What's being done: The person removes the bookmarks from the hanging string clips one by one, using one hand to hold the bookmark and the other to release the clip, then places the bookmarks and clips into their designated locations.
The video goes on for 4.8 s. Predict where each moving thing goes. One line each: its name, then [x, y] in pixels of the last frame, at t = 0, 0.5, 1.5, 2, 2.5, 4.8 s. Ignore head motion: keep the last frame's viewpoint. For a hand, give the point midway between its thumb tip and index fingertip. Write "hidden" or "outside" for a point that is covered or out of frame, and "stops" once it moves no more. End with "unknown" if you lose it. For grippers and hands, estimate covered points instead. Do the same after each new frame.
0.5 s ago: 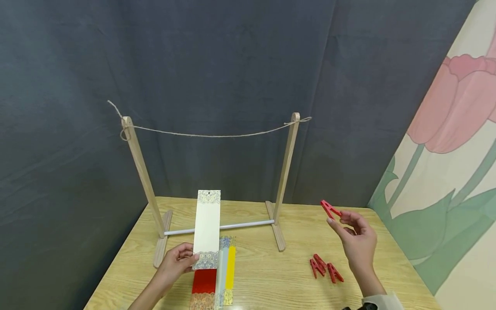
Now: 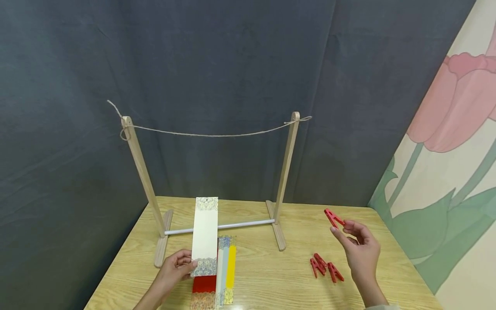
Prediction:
cream bookmark with patterned ends: [205, 236] [203, 245] [201, 260] [200, 265] [200, 268] [200, 273]
red plastic clip: [333, 218] [336, 228] [341, 245] [344, 251] [349, 257] [348, 277]
left hand: [203, 259] [200, 267] [199, 284] [197, 290] [195, 292] [194, 296]
right hand: [345, 225] [347, 235] [352, 249] [354, 256] [359, 263] [356, 284]

